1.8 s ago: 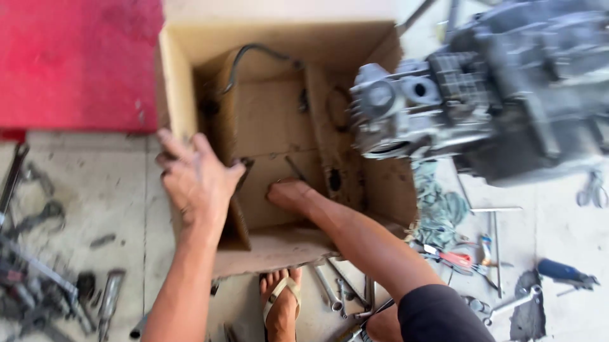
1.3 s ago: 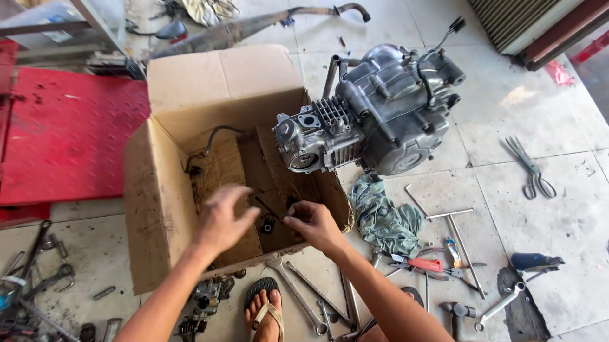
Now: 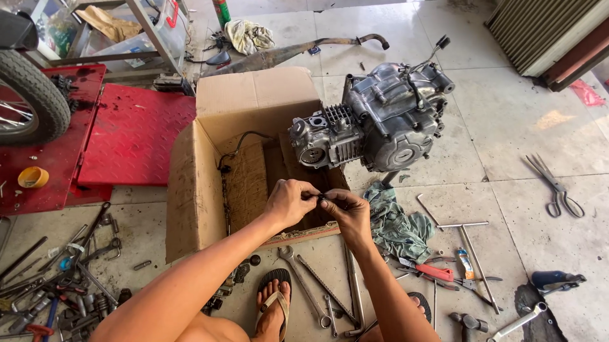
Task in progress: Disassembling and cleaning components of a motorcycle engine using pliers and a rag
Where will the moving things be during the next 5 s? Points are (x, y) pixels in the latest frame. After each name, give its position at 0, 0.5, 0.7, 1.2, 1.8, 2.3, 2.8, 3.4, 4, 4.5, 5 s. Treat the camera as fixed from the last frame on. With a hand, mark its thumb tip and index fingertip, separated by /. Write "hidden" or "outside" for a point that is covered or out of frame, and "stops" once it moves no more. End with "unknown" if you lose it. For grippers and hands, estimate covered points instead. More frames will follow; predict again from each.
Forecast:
small dark metal engine part: (321, 197) (322, 181) (320, 174) (318, 165) (326, 164) hidden hidden hidden hidden hidden hidden
long steel socket wrench handle: (354, 283) (354, 283) (354, 283) (354, 283) (354, 283) (354, 283) (354, 283) (354, 283) (354, 283) (370, 285) (373, 283)
left hand: (314, 198)/(318, 194) (314, 201)/(322, 182) (315, 198)/(316, 180) (312, 194)/(314, 185) (312, 194)/(312, 182) (308, 189)/(309, 179) (294, 188)/(295, 170) (322, 162)/(322, 163) (331, 157)/(329, 161) (334, 163)/(337, 163) (329, 162)/(334, 164)
right hand: (318, 203)/(325, 198) (321, 186)/(324, 179) (319, 176)/(325, 171) (319, 169)/(319, 160) (327, 162)/(324, 173) (330, 162)/(326, 176) (314, 158)/(316, 167) (486, 269)/(487, 265) (390, 305)/(387, 296) (361, 270)/(368, 266) (370, 247)/(364, 245)

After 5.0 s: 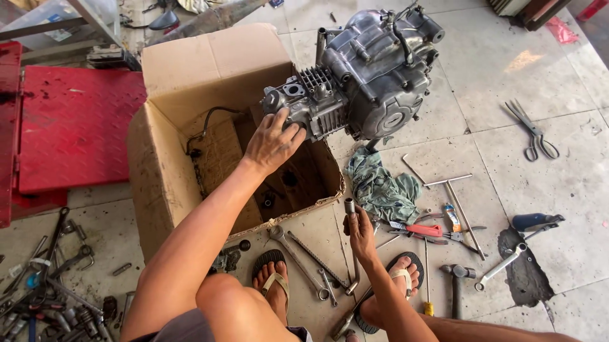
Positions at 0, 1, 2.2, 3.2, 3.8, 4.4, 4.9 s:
long steel socket wrench handle: (355, 255) (354, 253) (345, 263) (329, 270) stops
silver deep socket: (349, 205) (338, 197) hidden hidden hidden hidden hidden
left hand: (297, 127)/(302, 129) (329, 206)/(337, 198) (290, 126)/(287, 137) (284, 146)/(294, 135) (283, 138)/(298, 123) (284, 144)/(298, 126) (288, 145)/(302, 134)
right hand: (352, 213)/(347, 211) (337, 204)/(327, 199) (332, 223)/(339, 213) (299, 141)/(290, 151) (297, 140)/(292, 156) (290, 148)/(300, 151) (301, 149)/(301, 164)

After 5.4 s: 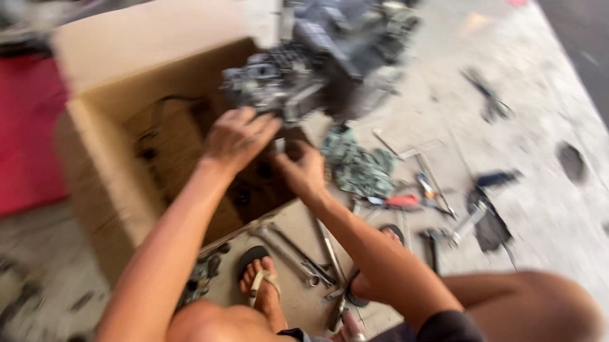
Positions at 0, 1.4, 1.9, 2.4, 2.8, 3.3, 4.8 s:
silver deep socket: (280, 146) outside outside outside outside outside outside
left hand: (268, 125)/(275, 123) (338, 193)/(324, 194) (601, 14)/(584, 3) outside outside outside outside
right hand: (278, 157)/(286, 146) outside outside outside outside outside outside

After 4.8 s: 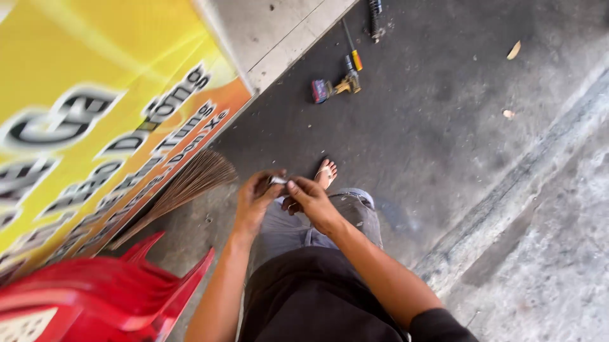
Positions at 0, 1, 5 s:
silver deep socket: (278, 181) (264, 191) outside
yellow cordless impact wrench: (338, 87) (268, 128) (26, 338)
left hand: (285, 187)/(278, 175) (268, 189)/(268, 190) outside
right hand: (291, 181)/(284, 182) (266, 131)/(266, 134) outside

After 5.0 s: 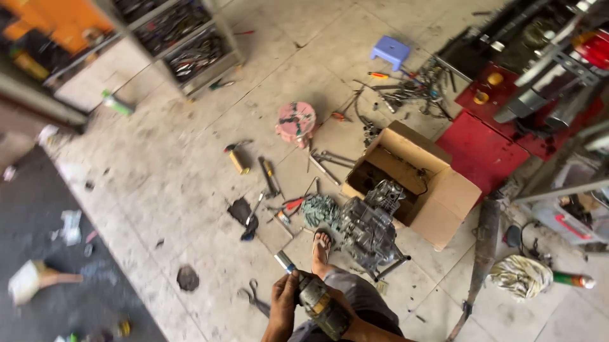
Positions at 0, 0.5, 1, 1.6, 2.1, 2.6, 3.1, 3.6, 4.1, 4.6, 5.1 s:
silver deep socket: (284, 260) (288, 174) (316, 195) (337, 224) (335, 219) (337, 223) (337, 223) (339, 222) (325, 215) (253, 203) (249, 261)
yellow cordless impact wrench: (322, 304) (274, 216) (290, 193) (306, 206) (310, 210) (312, 213) (311, 214) (313, 214) (297, 206) (254, 223) (247, 261)
left hand: (295, 274)/(309, 282) (295, 171)/(294, 164) (309, 186)/(305, 182) (328, 206)/(330, 202) (327, 201)/(330, 196) (328, 204)/(331, 199) (329, 206)/(331, 200) (330, 204)/(331, 198) (317, 202)/(313, 199) (255, 204)/(256, 205) (251, 245)/(247, 245)
right hand: (311, 334)/(303, 330) (261, 230)/(284, 214) (290, 193)/(290, 190) (311, 187)/(317, 201) (313, 183)/(316, 196) (316, 185)/(317, 195) (315, 186)/(314, 194) (316, 188)/(314, 195) (300, 192)/(304, 199) (245, 219)/(253, 218) (239, 249)/(241, 256)

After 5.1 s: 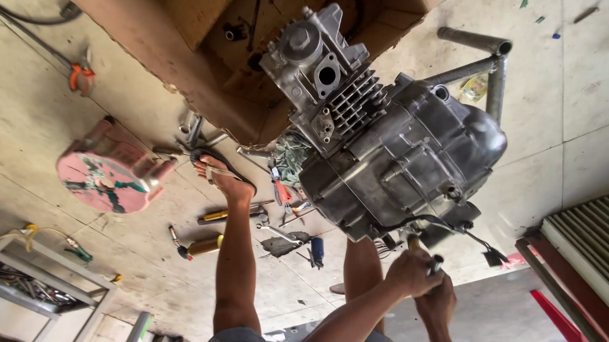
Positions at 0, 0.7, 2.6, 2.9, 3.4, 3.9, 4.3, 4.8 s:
silver deep socket: (435, 263) hidden hidden (576, 184) stops
yellow cordless impact wrench: (421, 258) (538, 220) stops
round metal cam cover: hidden hidden (389, 62) outside outside (429, 134) (462, 125) outside
green rag: (290, 158) (290, 158) (290, 158) (290, 158) (290, 158) (290, 158) (290, 158) (429, 160)
left hand: (441, 274)/(427, 276) (312, 237)/(318, 229) unknown
right hand: (418, 283)/(428, 277) (414, 290)/(439, 280) (377, 59)/(390, 68) outside outside (431, 131)/(431, 132) (450, 142)/(455, 136) (445, 193)/(468, 200)

